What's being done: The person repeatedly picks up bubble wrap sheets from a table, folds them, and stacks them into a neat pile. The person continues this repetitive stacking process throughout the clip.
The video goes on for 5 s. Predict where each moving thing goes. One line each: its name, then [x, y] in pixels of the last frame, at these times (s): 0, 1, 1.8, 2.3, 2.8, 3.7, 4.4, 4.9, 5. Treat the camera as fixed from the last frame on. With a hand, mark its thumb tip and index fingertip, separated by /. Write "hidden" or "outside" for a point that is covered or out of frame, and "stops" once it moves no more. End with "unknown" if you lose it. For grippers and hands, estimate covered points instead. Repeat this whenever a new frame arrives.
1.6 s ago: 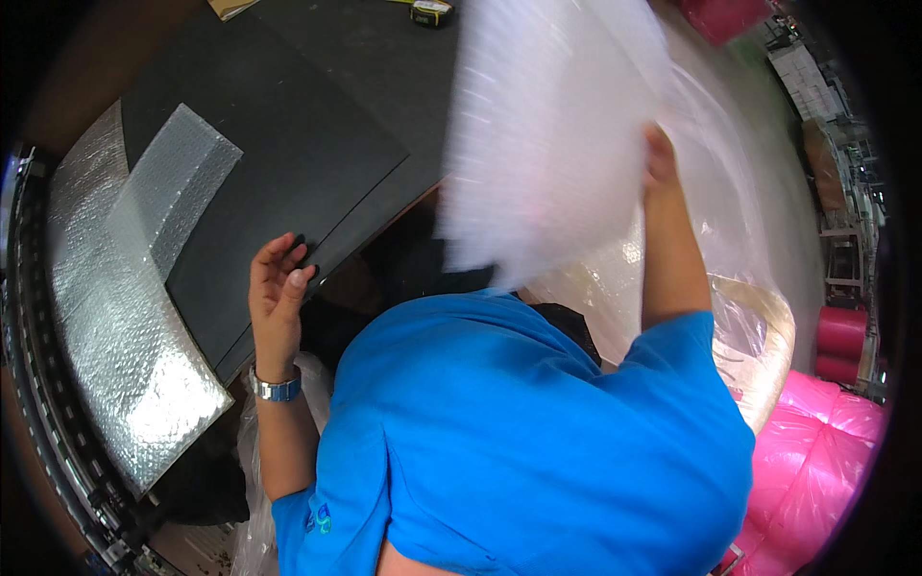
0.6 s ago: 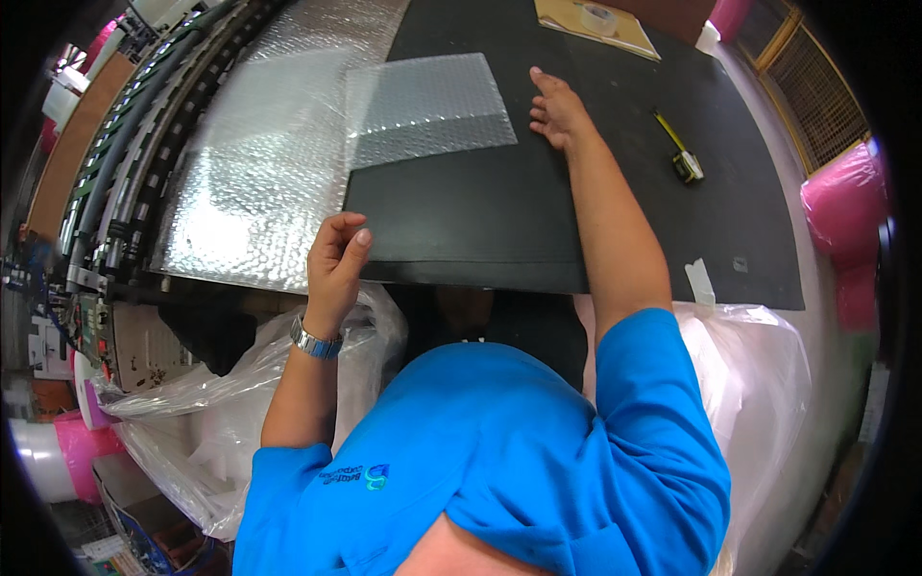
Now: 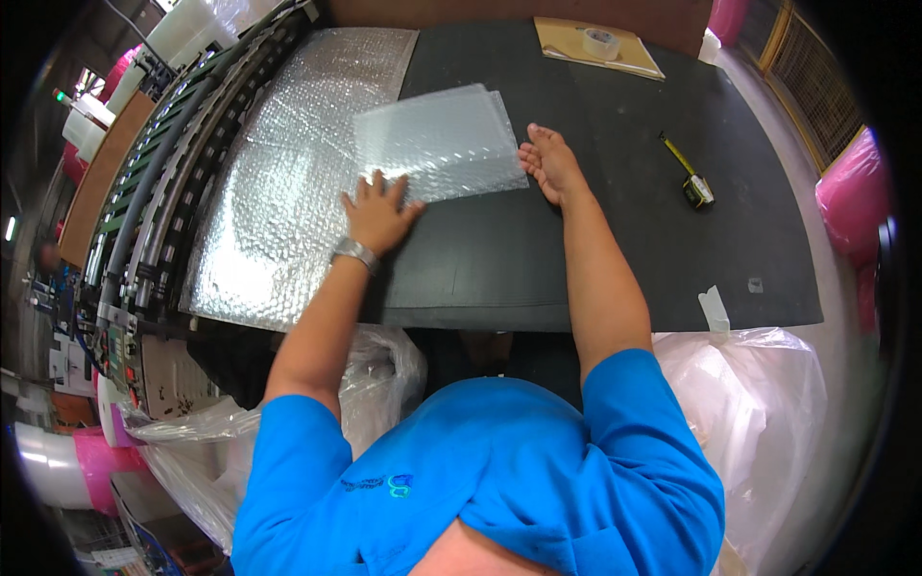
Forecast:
stack of bubble wrap sheets: [436, 144] [454, 180] [426, 172] [361, 160] [377, 151] [371, 156] [397, 175] [410, 182] [415, 185]
left hand: [421, 206]/[401, 178] [405, 232]/[393, 201] [397, 244]/[358, 204] [321, 215]/[337, 198] [324, 203]/[358, 184] [331, 209]/[368, 191] [347, 212]/[377, 197] [357, 214]/[384, 197] [362, 217]/[386, 201]
right hand: [530, 126]/[532, 131] [567, 125]/[555, 51] [573, 132]/[607, 85] [544, 191]/[555, 168] [540, 208]/[546, 191] [540, 211]/[542, 197] [529, 210]/[524, 202] [535, 179]/[516, 176] [536, 173]/[518, 172]

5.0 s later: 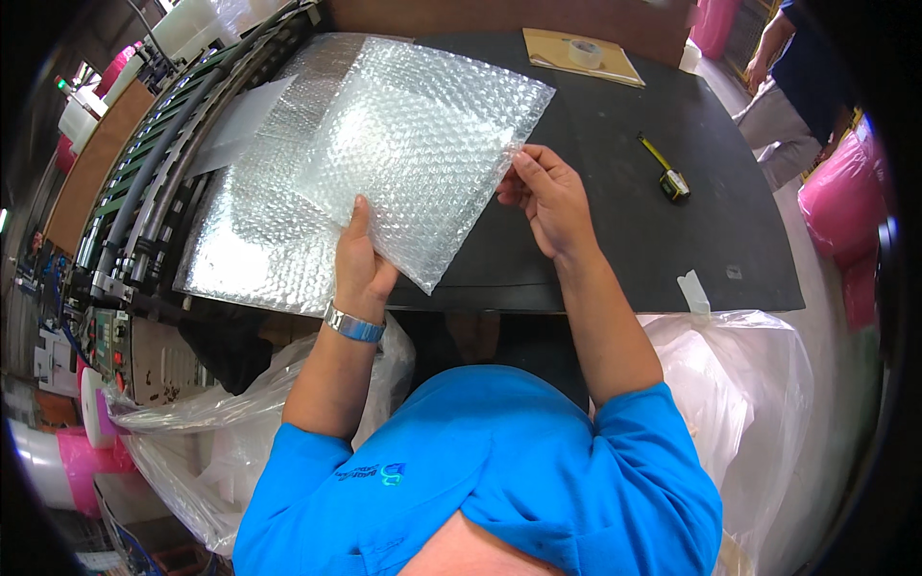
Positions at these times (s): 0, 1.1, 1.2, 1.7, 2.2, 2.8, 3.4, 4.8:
stack of bubble wrap sheets: [418, 156] [244, 378] [239, 387] [246, 460] [255, 430] [255, 430] [255, 430] hidden
stack of bubble wrap sheets: [465, 148] [465, 148] [465, 148] [465, 148] [465, 148] [465, 148] [479, 145] [462, 171]
large clear plastic bag: [230, 439] [230, 439] [230, 439] [230, 439] [265, 447] [277, 422] [232, 382] [232, 382]
left hand: [361, 197]/[383, 186] [263, 346]/[249, 353] [262, 394]/[250, 405] [281, 488]/[265, 503] [387, 387]/[376, 369] [433, 375]/[433, 351] [342, 434]/[355, 430] [406, 176]/[383, 166]
right hand: [522, 157]/[506, 157] [496, 215]/[495, 211] [499, 213]/[498, 206] [528, 209]/[526, 203] [532, 207]/[530, 203] [532, 211]/[529, 205] [503, 147]/[529, 120] [502, 143]/[516, 136]

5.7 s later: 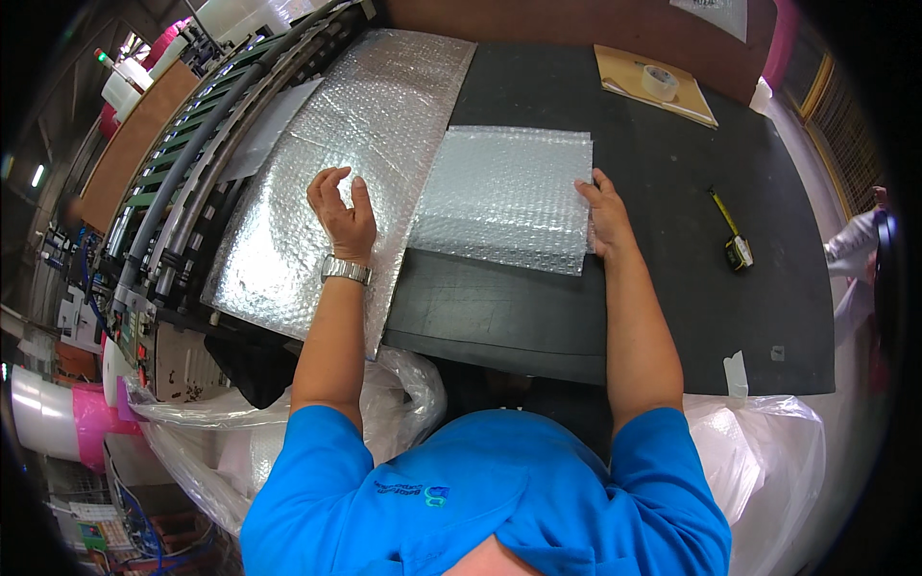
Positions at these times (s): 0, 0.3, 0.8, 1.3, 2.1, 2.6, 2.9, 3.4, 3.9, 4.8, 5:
bubble wrap sheet: [271, 130] [271, 130] [502, 195] [497, 217] hidden hidden hidden hidden hidden hidden hidden
bubble wrap sheet: hidden hidden hidden hidden hidden hidden [264, 133] [382, 162] [493, 199] [494, 204] hidden
left hand: [358, 180]/[346, 171] [357, 179]/[327, 165] [477, 241]/[476, 210] [426, 206]/[404, 173] [411, 196]/[399, 172] [358, 180]/[347, 168] [355, 179]/[339, 166] [395, 197]/[367, 174] [475, 241]/[475, 214] [408, 188]/[403, 174] [406, 187]/[401, 174]
right hand: [578, 181]/[589, 173] [577, 183]/[587, 173] [564, 189]/[578, 169] [565, 191]/[587, 165] [558, 194]/[571, 169] [573, 196]/[588, 170] [574, 184]/[582, 167] [575, 178]/[581, 166] [562, 189]/[588, 164] [570, 190]/[589, 164] [577, 184]/[589, 164]

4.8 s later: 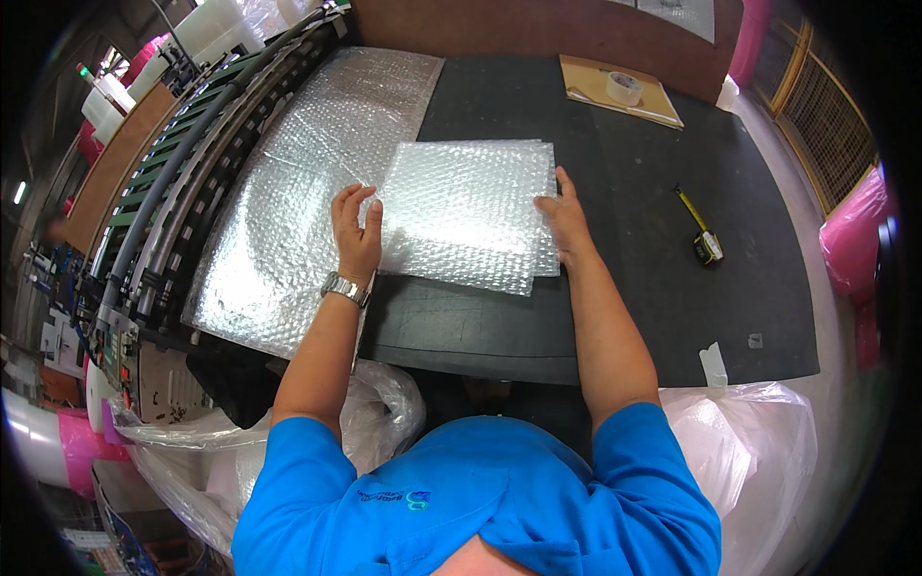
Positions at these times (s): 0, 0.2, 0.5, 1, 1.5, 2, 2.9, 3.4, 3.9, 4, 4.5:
stack of bubble wrap sheets: [464, 213] [468, 211] [469, 210] [467, 208] [469, 207] [482, 205] [486, 242] [517, 235] [500, 208] [496, 200] [498, 212]
bubble wrap sheet: hidden hidden hidden [240, 150] [330, 180] [383, 188] hidden hidden hidden hidden hidden
right hand: [536, 199]/[554, 172] [542, 193]/[554, 173] [544, 190]/[551, 172] [533, 195]/[550, 172] [534, 200]/[554, 173] [539, 195]/[563, 169] [571, 228]/[537, 107] [618, 277]/[616, 199] [583, 215]/[587, 172] [574, 211]/[577, 173] [562, 222]/[565, 191]

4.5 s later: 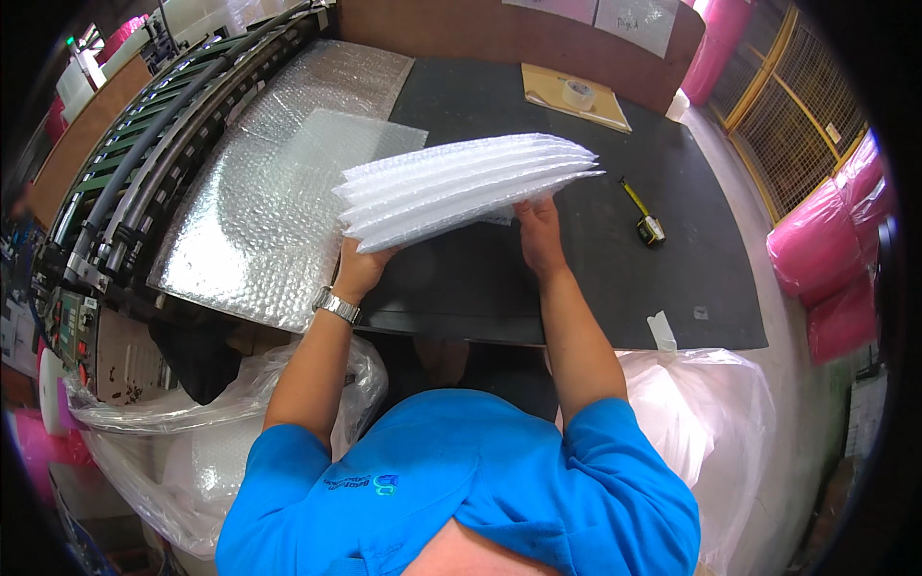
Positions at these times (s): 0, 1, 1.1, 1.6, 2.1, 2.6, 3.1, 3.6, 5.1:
stack of bubble wrap sheets: [461, 187] [369, 120] [370, 120] [323, 134] [342, 130] [367, 133] [405, 139] [416, 141] [552, 54]
left hand: [403, 240]/[393, 220] [346, 198]/[306, 188] [346, 200]/[307, 189] [296, 181]/[326, 169] [306, 184]/[343, 175] [322, 190]/[367, 181] [366, 187]/[409, 176] [377, 189]/[422, 182] [402, 251]/[404, 219]
right hand: [518, 197]/[521, 173] [499, 206]/[501, 195] [498, 206]/[499, 196] [495, 208]/[496, 200] [493, 211]/[495, 201] [497, 192]/[486, 183] [510, 194]/[496, 166] [507, 192]/[495, 164] [607, 307]/[589, 298]

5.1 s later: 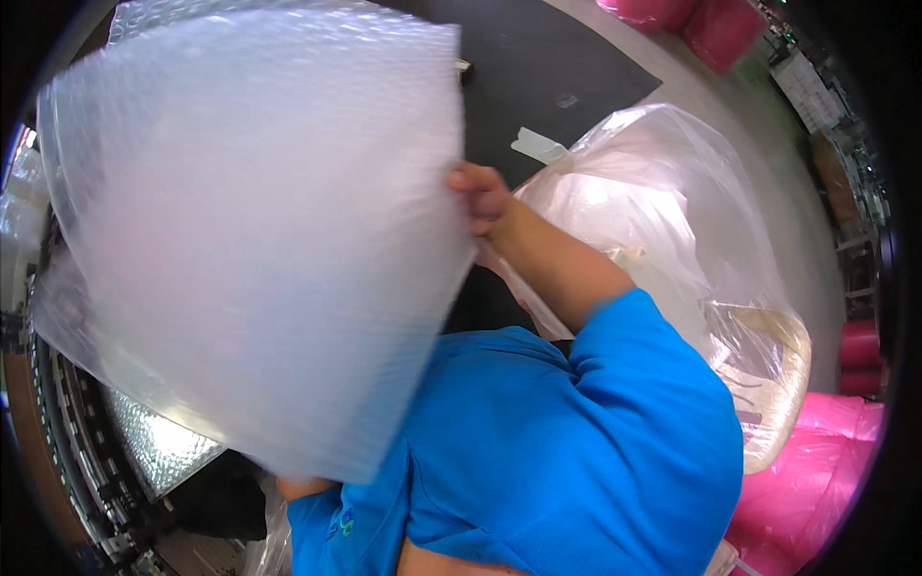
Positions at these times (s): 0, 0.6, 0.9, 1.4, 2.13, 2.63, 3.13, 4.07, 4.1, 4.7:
stack of bubble wrap sheets: [245, 17] [238, 240] outside [314, 550] [349, 546] [341, 542] outside [321, 569] stops
bundle of bubble wrap sheets: [259, 238] [663, 280] hidden hidden hidden hidden hidden hidden hidden hidden
large clear plastic bag: [271, 533] [271, 533] [271, 533] [271, 533] [333, 542] outside [278, 567] stops
black cloth: [223, 501] [223, 501] [223, 501] [223, 501] [223, 501] [223, 501] [223, 501] [224, 505] [224, 505] [171, 438]
left hand: [256, 294]/[239, 266] [204, 312]/[198, 292] [183, 558]/[189, 570] [339, 559]/[352, 563] outside [310, 509]/[301, 503] [353, 519]/[324, 527] [200, 513]/[196, 525] [198, 514]/[195, 523] [154, 460]/[124, 424]
right hand: [455, 176]/[431, 184] [702, 288]/[718, 293] [596, 109]/[617, 93] [429, 97]/[431, 69] [416, 121]/[415, 98] [402, 138]/[400, 114] [398, 163]/[392, 139] [399, 149]/[394, 130] [399, 148]/[394, 130] [322, 322]/[267, 251]

